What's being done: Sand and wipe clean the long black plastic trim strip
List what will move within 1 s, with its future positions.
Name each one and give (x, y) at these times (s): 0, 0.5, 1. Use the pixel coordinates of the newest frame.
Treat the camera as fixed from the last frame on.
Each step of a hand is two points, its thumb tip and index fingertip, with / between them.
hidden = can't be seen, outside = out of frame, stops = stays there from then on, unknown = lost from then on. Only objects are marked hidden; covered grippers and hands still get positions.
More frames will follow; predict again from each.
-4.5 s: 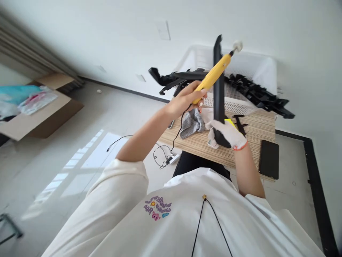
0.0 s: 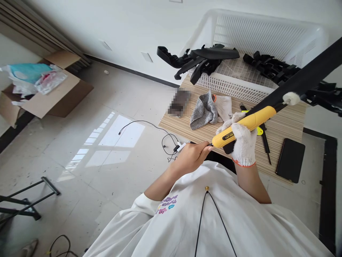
long black plastic trim strip: (291, 89) (292, 94) (289, 34)
yellow rotary sanding tool: (246, 126) (241, 124) (229, 110)
left hand: (213, 147)/(205, 158) (213, 146)/(202, 160) (223, 138)/(222, 141)
right hand: (228, 123)/(237, 118) (221, 128)/(228, 123) (216, 115)/(220, 115)

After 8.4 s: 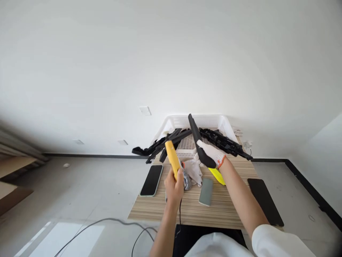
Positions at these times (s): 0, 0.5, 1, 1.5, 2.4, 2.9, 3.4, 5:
long black plastic trim strip: (197, 139) (198, 139) (197, 141) (202, 140) (198, 159) (205, 171) (199, 139) (199, 152)
yellow rotary sanding tool: (173, 158) (170, 196) (171, 185) (169, 181) (170, 185) stops
grey wiping cloth: (186, 179) (186, 179) (186, 179) (186, 179) (186, 179) (186, 179) (186, 179) (200, 178)
black tool power cord: (180, 213) hidden hidden hidden (153, 223) stops
left hand: (181, 170)/(183, 174) (174, 207)/(173, 215) (172, 199)/(167, 195) (163, 201)/(161, 192) (207, 205)/(204, 205) (204, 219)/(204, 211) (205, 218)/(203, 203) (213, 190)/(215, 169)

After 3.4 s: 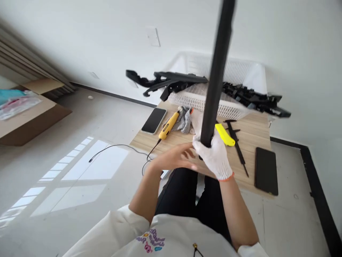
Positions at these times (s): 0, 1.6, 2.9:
long black plastic trim strip: (216, 75) (210, 90) (195, 124)
grey wiping cloth: (183, 119) (208, 118) (196, 173)
left hand: (197, 164)/(198, 153) (215, 140)/(225, 118) (194, 194)/(210, 174)
right hand: (194, 141)/(200, 138) (190, 163)/(201, 159) (183, 191)/(196, 180)

